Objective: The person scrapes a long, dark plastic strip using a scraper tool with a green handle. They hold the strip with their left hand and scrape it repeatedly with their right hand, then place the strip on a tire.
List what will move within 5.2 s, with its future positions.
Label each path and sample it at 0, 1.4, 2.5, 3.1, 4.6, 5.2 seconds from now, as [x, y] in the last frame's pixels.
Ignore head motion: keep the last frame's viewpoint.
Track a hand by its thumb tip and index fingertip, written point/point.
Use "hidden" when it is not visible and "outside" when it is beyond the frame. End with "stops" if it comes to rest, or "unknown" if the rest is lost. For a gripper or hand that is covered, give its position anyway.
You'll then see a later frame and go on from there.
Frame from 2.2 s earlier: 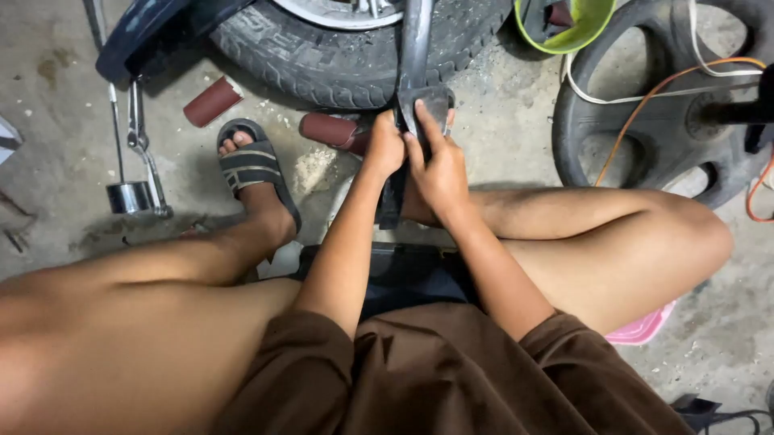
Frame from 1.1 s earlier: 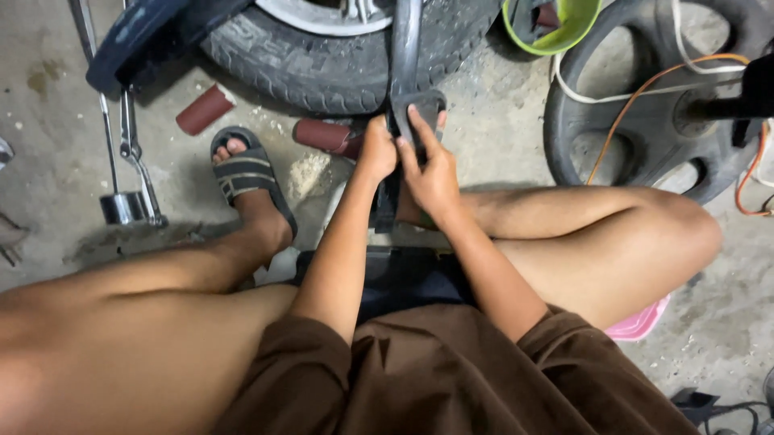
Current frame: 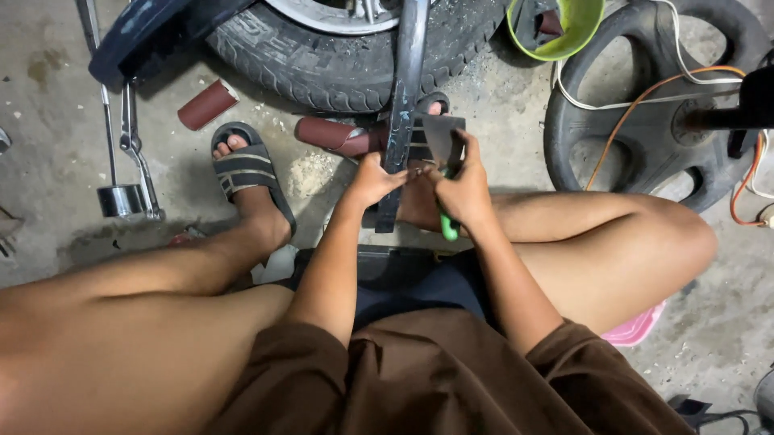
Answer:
scraper with green handle: [446, 167] [430, 171] [459, 152] [416, 186] [422, 157] [455, 154]
left hand: [413, 174]/[402, 169] [417, 173]/[407, 171] [393, 145]/[386, 146] [416, 183]/[400, 183] [418, 181]/[402, 179] [407, 118]/[412, 125]
right hand: [425, 167]/[454, 127] [417, 186]/[420, 141] [455, 152]/[473, 128] [405, 194]/[407, 167] [411, 166]/[414, 139] [448, 145]/[475, 119]

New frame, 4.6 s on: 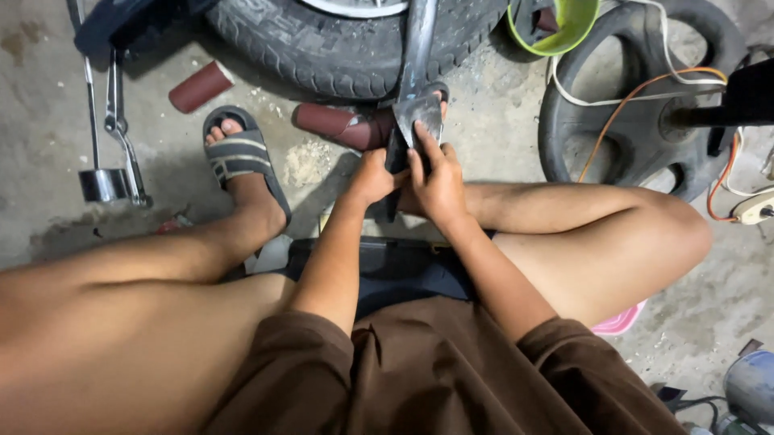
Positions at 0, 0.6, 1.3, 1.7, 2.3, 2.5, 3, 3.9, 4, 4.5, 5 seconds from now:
long dark plastic strip: [414, 76] [415, 69] [419, 61] [421, 67] [429, 52] [432, 45] [432, 54] [419, 78] [419, 78] [416, 92] [424, 75]
scraper with green handle: [424, 145] [457, 143] [451, 135] [443, 144] [440, 122] [441, 113] [432, 130] [484, 96] [471, 97] [457, 104] [440, 138]
left hand: [418, 171]/[401, 169] [411, 105]/[414, 114] [418, 130]/[409, 88] [413, 131]/[407, 84] [431, 116]/[422, 86] [430, 131]/[420, 86] [431, 119]/[423, 71] [397, 100]/[411, 85] [401, 111]/[408, 87] [404, 108]/[409, 88] [404, 124]/[408, 103]
right hand: [413, 154]/[417, 126] [451, 133]/[477, 108] [446, 154]/[466, 119] [441, 158]/[442, 122] [440, 132]/[440, 99] [442, 126]/[442, 93] [430, 143]/[432, 109] [482, 114]/[503, 73] [469, 121]/[505, 67] [458, 122]/[471, 72] [439, 165]/[438, 122]

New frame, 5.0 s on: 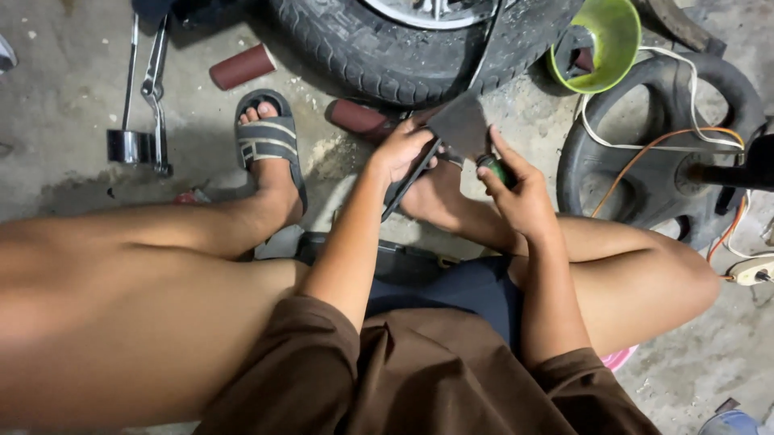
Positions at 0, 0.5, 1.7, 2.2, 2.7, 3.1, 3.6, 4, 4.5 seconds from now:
long dark plastic strip: [468, 89] [464, 86] [479, 64] [488, 44] [486, 53] [479, 79] [477, 73] [481, 76] [474, 81]
scraper with green handle: [479, 152] [496, 155] [485, 124] [493, 104] [492, 110] [503, 75] [491, 99] [506, 40] [492, 97]
left hand: [440, 134]/[446, 114] [443, 117]/[450, 107] [471, 121]/[472, 105] [478, 123]/[470, 87] [480, 125]/[471, 89] [484, 107]/[474, 72] [476, 125]/[467, 77] [479, 113]/[469, 75] [475, 116]/[472, 99]
right hand: [472, 178]/[479, 136] [497, 173]/[513, 128] [482, 141]/[481, 108] [486, 120]/[489, 84] [488, 122]/[485, 89] [497, 89]/[497, 53] [485, 116]/[485, 84] [502, 49]/[501, 17] [488, 109]/[486, 78]

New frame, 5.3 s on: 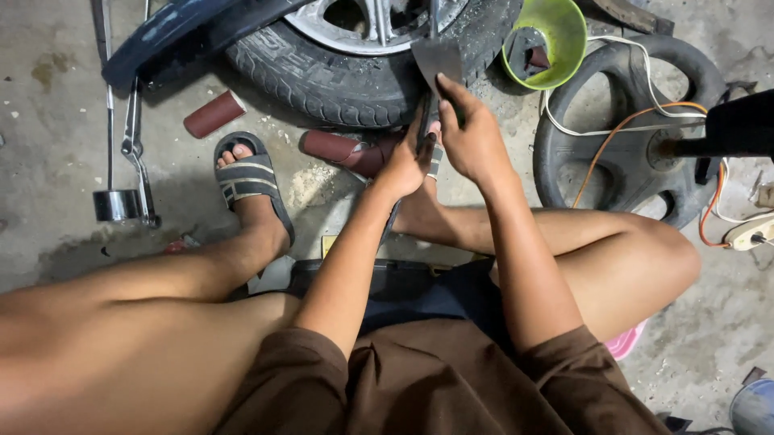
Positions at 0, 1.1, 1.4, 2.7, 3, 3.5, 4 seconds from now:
scraper with green handle: [447, 93] [445, 93] [446, 76] [450, 94] [447, 96] [449, 90] [456, 65]
left hand: [435, 131]/[428, 96] [433, 130]/[425, 97] [434, 133]/[425, 97] [437, 129]/[425, 99] [438, 129]/[428, 101] [437, 125]/[427, 93] [443, 122]/[424, 64]
right hand: [444, 103]/[438, 77] [440, 105]/[434, 77] [440, 89]/[438, 58] [446, 109]/[442, 78] [444, 110]/[440, 79] [446, 101]/[440, 74] [451, 84]/[456, 48]

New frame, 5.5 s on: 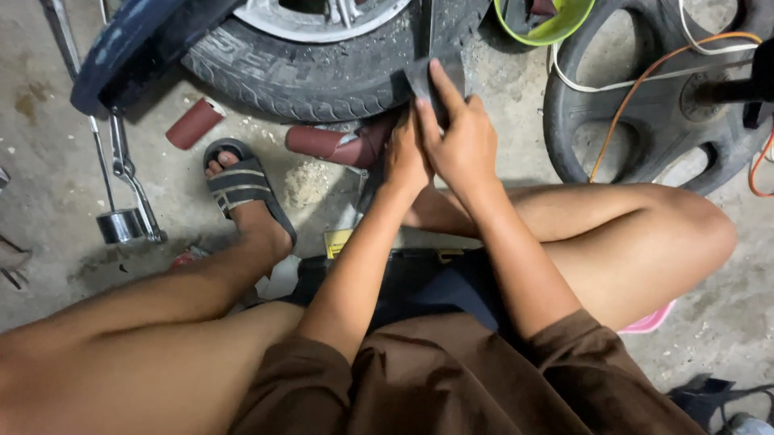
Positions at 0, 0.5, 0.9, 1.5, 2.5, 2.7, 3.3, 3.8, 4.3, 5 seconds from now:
long dark plastic strip: [426, 87] [427, 68] [421, 69] [426, 60] [413, 93] [418, 68] [416, 64] [409, 86] [414, 88] [417, 97]
scraper with green handle: [443, 109] [439, 119] [436, 107] [439, 111] [435, 100] [429, 126] [437, 123] [483, 172] [438, 145] [438, 123]
left hand: [425, 115]/[428, 108] [433, 119]/[419, 85] [432, 112]/[422, 82] [431, 118]/[424, 96] [428, 134]/[414, 89] [424, 127]/[411, 79] [419, 120]/[413, 90] [404, 101]/[405, 82] [401, 116]/[410, 84] [415, 115]/[417, 94]
right hand: [420, 102]/[435, 60] [417, 114]/[429, 71] [416, 97]/[426, 56] [420, 100]/[430, 59] [410, 87]/[420, 45] [407, 118]/[416, 76] [412, 118]/[415, 78] [458, 167]/[471, 125] [419, 149]/[423, 109] [422, 118]/[428, 78]

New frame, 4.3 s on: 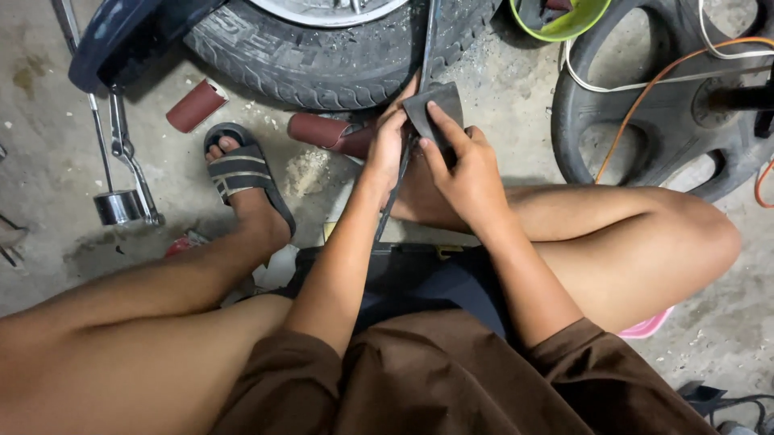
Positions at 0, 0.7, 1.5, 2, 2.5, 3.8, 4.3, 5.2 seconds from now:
long dark plastic strip: [423, 80] [426, 90] [427, 85] [427, 81] [422, 84] [435, 91] [429, 87] [421, 82]
scraper with green handle: [445, 140] [446, 118] [453, 116] [458, 80] [493, 175] [452, 167] [441, 168] [431, 163]
left hand: [408, 108]/[419, 76] [423, 109]/[426, 87] [421, 113]/[422, 89] [418, 100]/[420, 75] [415, 100]/[411, 72] [426, 117]/[429, 97] [427, 105]/[423, 91] [420, 100]/[427, 91]
right hand: [425, 144]/[431, 102] [430, 111]/[438, 70] [434, 105]/[441, 66] [440, 66]/[444, 28] [476, 193]/[513, 118] [450, 200]/[449, 165] [441, 202]/[441, 166] [435, 194]/[432, 161]

